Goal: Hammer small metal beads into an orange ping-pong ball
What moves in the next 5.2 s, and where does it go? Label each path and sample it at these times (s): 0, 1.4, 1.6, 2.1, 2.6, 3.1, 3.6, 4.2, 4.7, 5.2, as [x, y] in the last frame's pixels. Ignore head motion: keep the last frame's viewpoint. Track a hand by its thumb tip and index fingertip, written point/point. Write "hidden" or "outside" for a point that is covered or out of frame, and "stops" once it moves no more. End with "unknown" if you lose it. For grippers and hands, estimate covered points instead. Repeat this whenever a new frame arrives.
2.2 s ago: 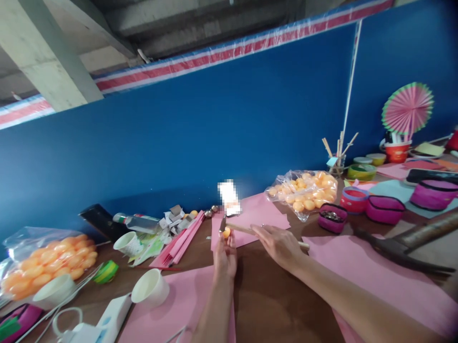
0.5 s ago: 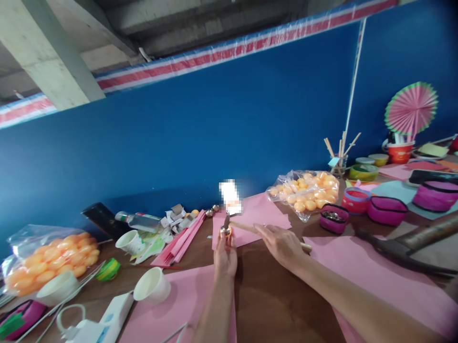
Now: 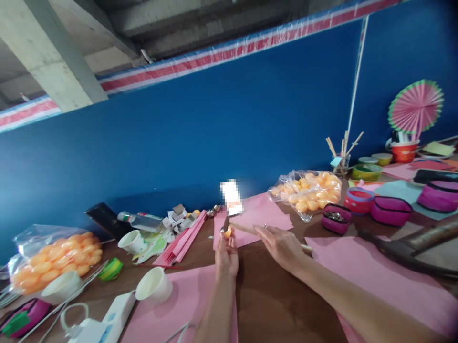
orange ping-pong ball with metal studs: [227, 232] [239, 234] [239, 234] [244, 234] [245, 233] [247, 232] [251, 233] [253, 234] stops
small hammer with light wooden handle: [249, 230] [282, 218] stops
left hand: [224, 233]/[225, 230] [235, 234]/[237, 232] [236, 234]/[238, 233] [240, 234]/[238, 226] [242, 235]/[241, 227] [245, 235]/[243, 229] [250, 237]/[246, 225] [255, 240]/[250, 228] stops
right hand: [264, 235]/[256, 226] [269, 228]/[265, 230] [272, 227]/[270, 230] [275, 226]/[274, 230] [268, 227]/[267, 229] [262, 229]/[263, 233] [262, 231]/[260, 232] [261, 234]/[259, 237] stops

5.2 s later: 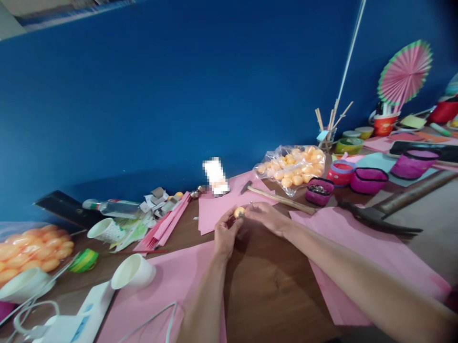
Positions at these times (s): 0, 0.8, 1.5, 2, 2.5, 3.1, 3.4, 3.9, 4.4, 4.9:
left hand: [242, 219]/[236, 206] [242, 219]/[236, 205] [242, 220]/[237, 206] [243, 220]/[238, 207] [243, 220]/[238, 206] [244, 221]/[240, 208] [243, 221]/[240, 208] [244, 220]/[240, 207] [236, 215]/[237, 210] [233, 215]/[235, 213]
right hand: [247, 213]/[245, 216] [247, 214]/[248, 217] [248, 215]/[248, 216] [249, 215]/[249, 214] [248, 214]/[248, 214] [248, 214]/[248, 213] [247, 215]/[248, 213] [248, 213]/[248, 213] [244, 214]/[243, 210] [241, 221]/[236, 212]

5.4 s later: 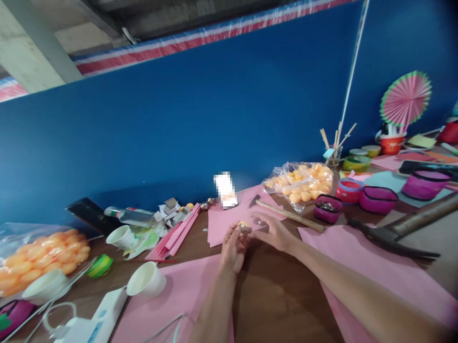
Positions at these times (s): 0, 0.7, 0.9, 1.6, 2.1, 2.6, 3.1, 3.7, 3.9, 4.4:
orange ping-pong ball with metal studs: [244, 228] [227, 226] [223, 225] stops
small hammer with light wooden handle: [276, 211] [274, 206] [253, 210] [244, 221] [244, 219] [245, 220] [245, 217] [244, 218] stops
left hand: [239, 228]/[239, 223] [224, 225]/[221, 219] [217, 224]/[219, 220] [215, 224]/[220, 221] [216, 224]/[221, 221] stops
right hand: [255, 230]/[250, 214] [283, 210]/[277, 207] [265, 216]/[260, 209] [258, 225]/[251, 216] stops

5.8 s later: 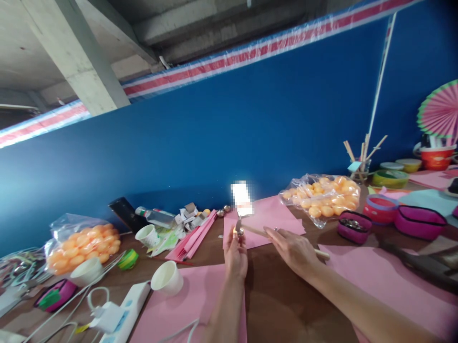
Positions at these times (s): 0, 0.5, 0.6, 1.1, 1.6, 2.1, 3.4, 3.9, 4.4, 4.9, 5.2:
orange ping-pong ball with metal studs: [238, 232] [237, 232] [236, 232] [236, 232] [236, 233] [236, 233] [242, 232] [248, 233] [253, 235] stops
small hammer with light wooden handle: [260, 232] [261, 228] [261, 228] [261, 229] [261, 230] [260, 233] [301, 223] stops
left hand: [238, 234]/[233, 227] [236, 234]/[232, 228] [236, 234]/[231, 228] [235, 234]/[233, 230] [235, 234]/[234, 230] [235, 234]/[235, 231] [239, 234]/[239, 233] [245, 234]/[245, 232] [250, 236]/[247, 227] stops
right hand: [274, 238]/[267, 228] [275, 236]/[269, 225] [276, 236]/[269, 225] [275, 237]/[269, 226] [274, 238]/[268, 227] [274, 239]/[266, 229] [280, 230]/[278, 232] [280, 234]/[279, 236] [282, 233]/[280, 235] [282, 232]/[281, 235] [278, 231]/[277, 234]

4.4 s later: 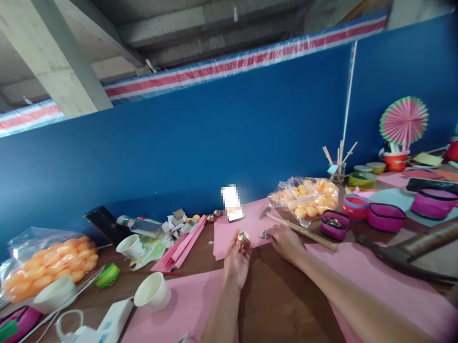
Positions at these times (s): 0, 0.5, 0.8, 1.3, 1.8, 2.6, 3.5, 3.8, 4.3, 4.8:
orange ping-pong ball with metal studs: [243, 238] [247, 238] [247, 237] [250, 240] stops
left hand: [241, 239]/[238, 230] [243, 239]/[241, 231] [244, 239]/[241, 231] [249, 240]/[247, 232] [251, 241]/[250, 234] [252, 242]/[250, 233] [255, 243]/[251, 232] stops
right hand: [271, 234]/[270, 237] [271, 234]/[271, 236] [267, 233]/[267, 235] [263, 237]/[262, 239] [263, 237]/[264, 239] [261, 240]/[261, 242] [261, 241]/[260, 246] stops

